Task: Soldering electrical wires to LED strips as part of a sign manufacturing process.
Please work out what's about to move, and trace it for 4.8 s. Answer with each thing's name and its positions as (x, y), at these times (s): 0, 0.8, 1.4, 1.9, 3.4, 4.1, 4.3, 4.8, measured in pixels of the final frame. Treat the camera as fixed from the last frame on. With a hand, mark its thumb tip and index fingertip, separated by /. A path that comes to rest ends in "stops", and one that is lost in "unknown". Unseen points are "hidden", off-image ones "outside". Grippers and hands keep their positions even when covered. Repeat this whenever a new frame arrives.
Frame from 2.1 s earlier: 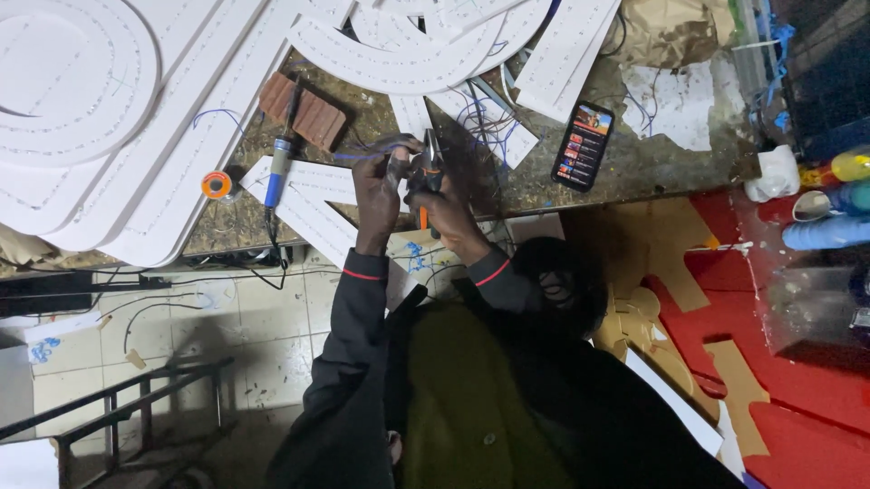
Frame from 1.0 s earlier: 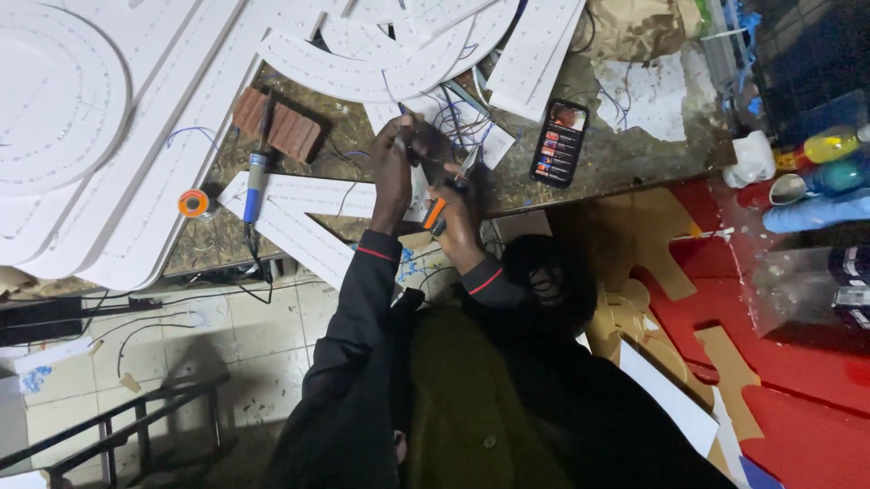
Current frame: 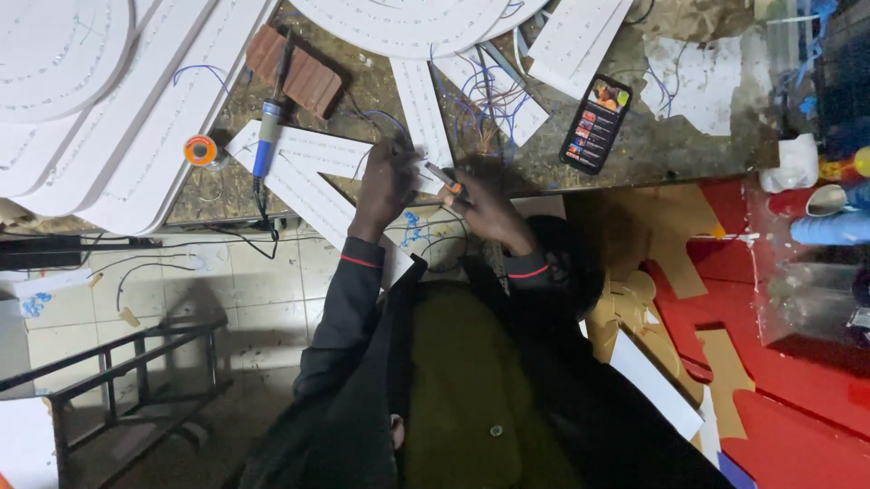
orange-handled pliers: (450, 185) (467, 164) (469, 166) (471, 164) (459, 161) (457, 161) stops
short brown wire: (363, 159) (363, 159) (363, 159) (363, 159) hidden hidden hidden (361, 108)
left hand: (419, 185)/(420, 155) (426, 191)/(440, 177) (437, 205)/(441, 193) (429, 193)/(436, 176) (393, 158)/(396, 158) (332, 130)/(332, 125) (356, 131)/(345, 125) (349, 92)/(348, 92)
right hand: (442, 198)/(439, 174) (452, 174)/(449, 149) (458, 176)/(452, 152) (459, 170)/(453, 147) (443, 172)/(439, 149) (443, 170)/(439, 146) (434, 175)/(429, 152) (442, 172)/(434, 149)

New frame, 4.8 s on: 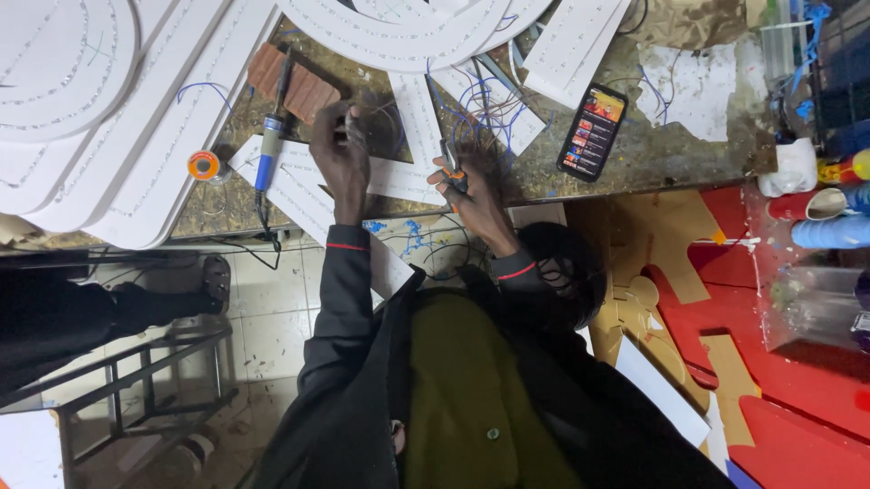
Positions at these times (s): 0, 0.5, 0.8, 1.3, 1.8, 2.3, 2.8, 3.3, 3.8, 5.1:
orange-handled pliers: (453, 173) (459, 161) (464, 164) (465, 145) (467, 152) (467, 167) (456, 169) (447, 156) (422, 163) (460, 160)
short brown wire: (364, 120) (353, 92) (370, 118) (444, 135) (447, 142) (450, 170) (438, 177) (430, 137) (406, 130) (418, 123)
left hand: (352, 104)/(351, 105) (329, 96)/(329, 85) (346, 99)/(359, 94) (459, 138)/(454, 129) (462, 147)/(458, 149) (457, 175)/(460, 171) (441, 176)/(446, 170) (421, 141)/(426, 141) (383, 132)/(406, 138) (389, 118)/(406, 127)
right hand: (444, 180)/(436, 158) (444, 173)/(442, 145) (461, 158)/(443, 153) (442, 157)/(444, 131) (449, 157)/(450, 131) (442, 173)/(460, 134) (443, 157)/(451, 138) (415, 162)/(425, 147) (411, 196)/(407, 177) (452, 154)/(437, 139)

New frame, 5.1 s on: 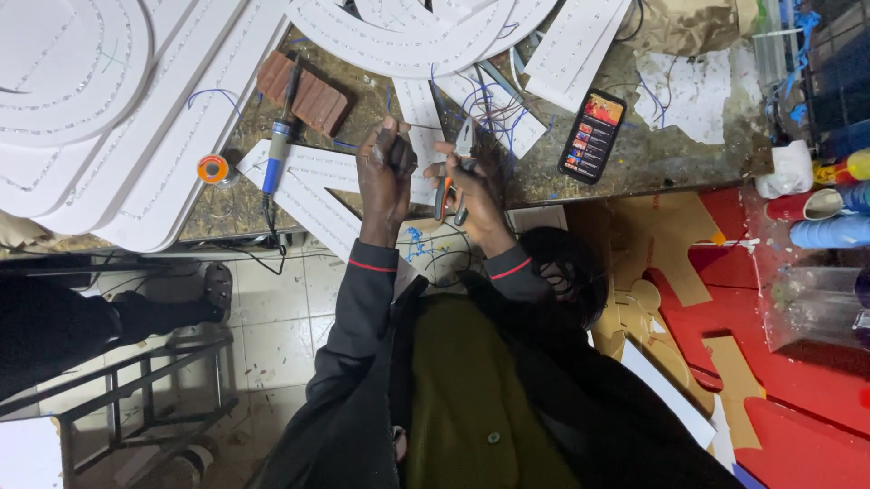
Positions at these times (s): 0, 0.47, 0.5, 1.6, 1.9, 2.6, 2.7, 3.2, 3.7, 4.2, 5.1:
orange-handled pliers: (459, 163) (456, 153) (456, 153) (448, 175) (449, 173) (444, 165) (441, 163) (462, 173) (508, 167) (440, 207) (447, 154)
short brown wire: (419, 126) (431, 155) (431, 156) (416, 180) (419, 175) (433, 146) (427, 138) (423, 125) (480, 105) hidden hidden
left hand: (390, 122)/(407, 131) (428, 156)/(426, 168) (426, 156)/(424, 169) (411, 182)/(411, 183) (397, 167)/(406, 176) (429, 138)/(432, 147) (407, 138)/(419, 154) (375, 126)/(403, 125) (470, 120)/(463, 82) (411, 128)/(417, 117) (429, 141)/(430, 141)
right hand: (452, 156)/(437, 143) (437, 165)/(437, 142) (440, 164)/(439, 141) (435, 184)/(424, 164) (441, 181)/(429, 165) (423, 193)/(424, 168) (425, 198)/(427, 181) (442, 172)/(444, 169) (487, 162)/(500, 144) (444, 220)/(433, 198) (432, 172)/(434, 143)

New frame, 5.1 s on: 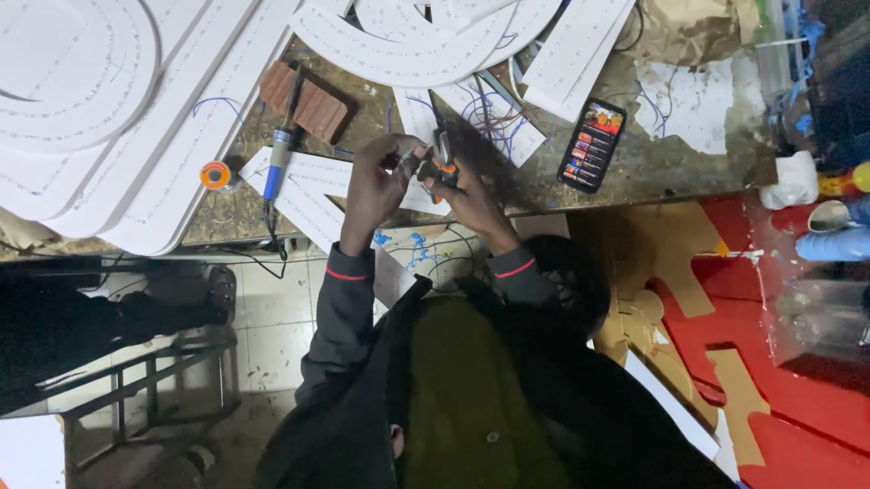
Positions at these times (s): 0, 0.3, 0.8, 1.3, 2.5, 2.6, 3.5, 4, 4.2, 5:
orange-handled pliers: (443, 160) (436, 158) (451, 171) (454, 168) (455, 195) (469, 180) (457, 149) stops
short brown wire: (427, 148) (419, 150) (438, 172) (438, 162) (387, 127) (382, 122) (425, 120) (431, 145) (429, 147) (432, 135)
left hand: (423, 148)/(425, 147) (427, 154)/(419, 149) (439, 174)/(442, 166) (433, 166)/(433, 159) (376, 122)/(389, 136) (367, 112)/(376, 134) (422, 128)/(419, 137) (424, 154)/(418, 161) (425, 151)/(427, 157) (433, 134)/(436, 125)
right hand: (428, 178)/(431, 149) (416, 168)/(417, 138) (430, 170)/(441, 140) (447, 160)/(449, 147) (435, 189)/(441, 193) (454, 170)/(464, 174) (437, 160)/(440, 132) (441, 158)/(441, 134) (441, 154)/(442, 141) (427, 166)/(430, 149)

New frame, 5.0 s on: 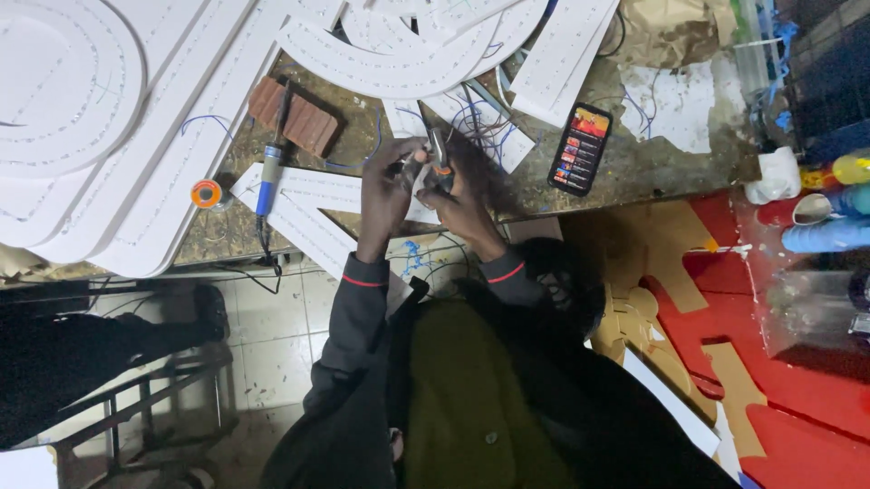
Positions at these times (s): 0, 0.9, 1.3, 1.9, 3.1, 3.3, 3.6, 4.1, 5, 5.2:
orange-handled pliers: (440, 163) (450, 186) (481, 188) (452, 198) (431, 170) (436, 177) (440, 182) (448, 185) (441, 172) (429, 170)
short brown wire: (421, 151) (387, 123) (433, 131) hidden hidden hidden hidden hidden hidden hidden
curved blue wire: (375, 141) (375, 141) (375, 141) (350, 162) (389, 171) (395, 182) (403, 192) (415, 201) (401, 199) (400, 168)
left hand: (423, 149)/(425, 140) (370, 126)/(393, 127) (421, 124)/(429, 129) (382, 125)/(373, 114) (419, 170)/(416, 166) (427, 180)/(427, 175) (426, 185)/(432, 178) (431, 194)/(437, 186) (408, 191)/(427, 180) (401, 179)/(415, 166)
right hand: (418, 181)/(421, 163) (432, 186)/(434, 189) (464, 171)/(471, 177) (436, 206)/(428, 185) (411, 171)/(409, 145) (422, 171)/(424, 142) (425, 177)/(432, 153) (430, 176)/(441, 159) (424, 172)/(426, 159) (414, 191)/(421, 182)

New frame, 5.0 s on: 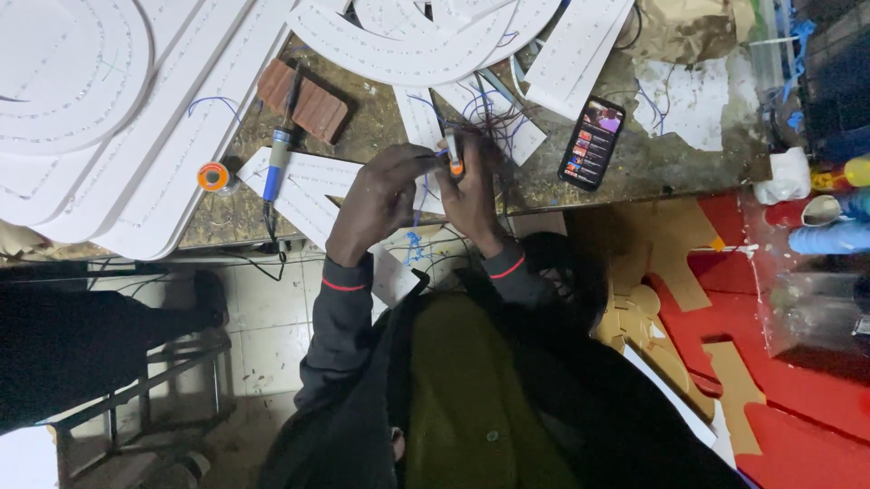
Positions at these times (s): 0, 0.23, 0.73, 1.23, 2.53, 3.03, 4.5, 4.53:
orange-handled pliers: (454, 158) (441, 156) (441, 157) (451, 167) (430, 182) (433, 167) (435, 156) (435, 156)
curved blue wire: (424, 177) (425, 145) (423, 91) (362, 85) (401, 147) (400, 167) (384, 120) (384, 119)
left hand: (421, 175)/(440, 165) (414, 163)/(429, 151) (424, 123)/(438, 133) (370, 113)/(379, 127) (381, 169)/(391, 183) (385, 180)/(395, 192) (416, 137)/(420, 136) (414, 140)/(420, 139)
right hand: (436, 157)/(439, 144) (426, 177)/(433, 168) (415, 169)/(425, 153) (434, 163)/(443, 138) (421, 203)/(405, 176) (425, 181)/(413, 160) (417, 187)/(420, 167) (416, 189)/(419, 169)

